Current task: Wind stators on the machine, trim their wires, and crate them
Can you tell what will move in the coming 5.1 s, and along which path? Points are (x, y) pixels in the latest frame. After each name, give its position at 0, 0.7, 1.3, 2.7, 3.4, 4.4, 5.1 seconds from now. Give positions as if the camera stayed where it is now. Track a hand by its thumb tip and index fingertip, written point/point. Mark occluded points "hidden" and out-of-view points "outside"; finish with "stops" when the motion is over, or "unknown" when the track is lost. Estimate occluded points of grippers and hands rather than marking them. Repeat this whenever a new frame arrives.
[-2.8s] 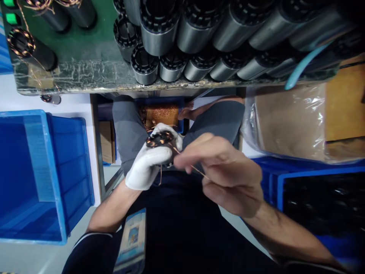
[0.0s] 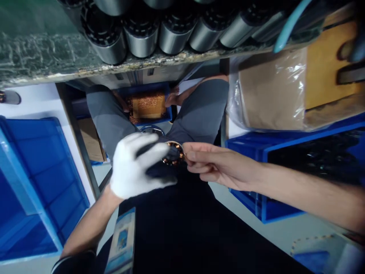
copper-wound stator: (172, 154) (191, 166) (186, 169) (169, 169) (82, 169) (29, 20) (29, 20)
copper-wound stator: outside outside outside outside outside (151, 147) (133, 149)
left hand: (176, 177)/(170, 151) (194, 163)/(190, 159) (181, 169)/(187, 156) (170, 167)/(179, 157) (98, 180)/(88, 149) (90, 101)/outside unknown
right hand: (183, 153)/(199, 160) (204, 180)/(219, 179) (208, 189)/(211, 177) (200, 202)/(194, 173) (84, 141)/(76, 124) (148, 159)/(153, 161) (145, 151)/(96, 152)

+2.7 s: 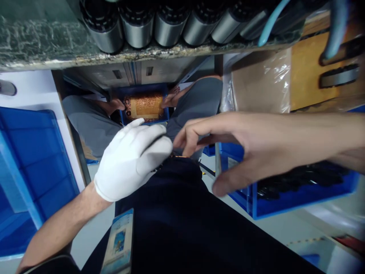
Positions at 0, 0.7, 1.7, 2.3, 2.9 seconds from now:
copper-wound stator: (160, 156) (73, 153) (25, 1) stops
copper-wound stator: hidden hidden (138, 137) (117, 133) (74, 126)
left hand: (160, 154)/(169, 144) (88, 163)/(80, 134) (83, 85)/outside unknown
right hand: (187, 181)/(183, 158) (74, 118)/(67, 101) (139, 147)/(144, 149) (134, 128)/(83, 118) (132, 162)/(140, 173)

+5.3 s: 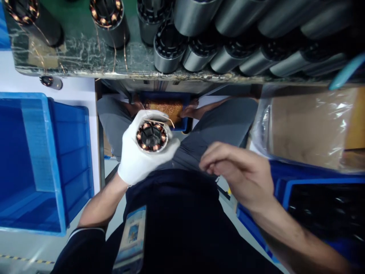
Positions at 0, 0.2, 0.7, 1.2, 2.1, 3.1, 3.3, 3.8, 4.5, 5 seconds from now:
copper-wound stator: (152, 137) (178, 160) (180, 172) (168, 169) (183, 170) (207, 174) (207, 181) (211, 186) (195, 176) (103, 156)
left hand: (177, 140)/(166, 118) (193, 164)/(190, 116) (196, 173)/(189, 155) (185, 177)/(186, 161) unknown
right hand: (205, 161)/(199, 170) (175, 148)/(176, 144) (189, 153)/(197, 160) unknown

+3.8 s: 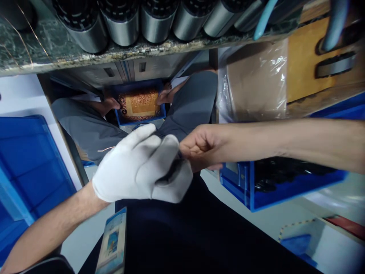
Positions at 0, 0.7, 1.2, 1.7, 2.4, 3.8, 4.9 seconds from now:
copper-wound stator: (170, 167) (154, 162) (48, 169) outside outside stops
copper-wound stator: outside outside outside outside (137, 165) (116, 151) (111, 137)
left hand: (172, 159)/(168, 159) (160, 157)/(165, 145) (61, 172)/(52, 148) outside (147, 206)/(132, 121) (142, 161)/(107, 124) (134, 134)/(117, 116)
right hand: (183, 170)/(201, 165) (167, 167)/(192, 163) outside unknown

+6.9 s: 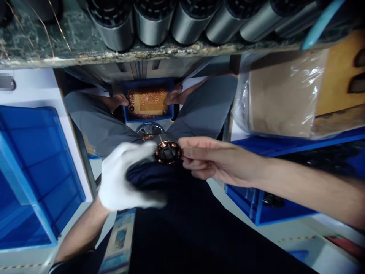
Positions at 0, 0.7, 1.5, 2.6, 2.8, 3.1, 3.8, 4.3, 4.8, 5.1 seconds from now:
copper-wound stator: (168, 151) (180, 164) (174, 157) (109, 128) (106, 125) (118, 124) (117, 138) (123, 156) (124, 130) (139, 149)
blue-handled wire cutters: (325, 19) (325, 19) (325, 19) hidden hidden outside (221, 123) (169, 152) (149, 126) (150, 130)
left hand: (171, 182)/(157, 154) (191, 164)/(180, 167) (184, 162)/(179, 161) (130, 131)/(113, 113) (135, 128)/(115, 108) (141, 124)/(122, 110) (145, 133)/(118, 115) (155, 154)/(130, 131) (137, 130)/(125, 119) (151, 156)/(139, 139)
right hand: (181, 150)/(198, 159) (195, 180)/(218, 176) (195, 156)/(210, 169) unknown

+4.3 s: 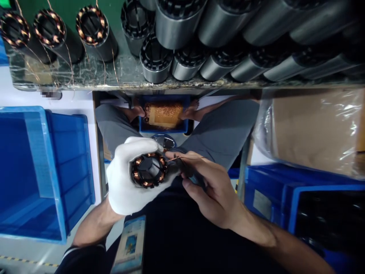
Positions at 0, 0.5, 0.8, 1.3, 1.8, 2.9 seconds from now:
copper-wound stator: (149, 170) (144, 142) (157, 162) (164, 170) (170, 171) (186, 171)
blue-handled wire cutters: (187, 170) (166, 141) (168, 146) (198, 178) (201, 185) (209, 171)
left hand: (175, 171)/(160, 151) (155, 143)/(146, 133) (167, 171)/(158, 153) (182, 196)/(182, 172) (186, 191)/(182, 175) (199, 182)/(195, 169)
right hand: (183, 180)/(165, 157) (158, 147)/(155, 147) (160, 167)/(162, 156) (192, 180)/(171, 163) (211, 178)/(182, 167) (207, 170)/(182, 154)

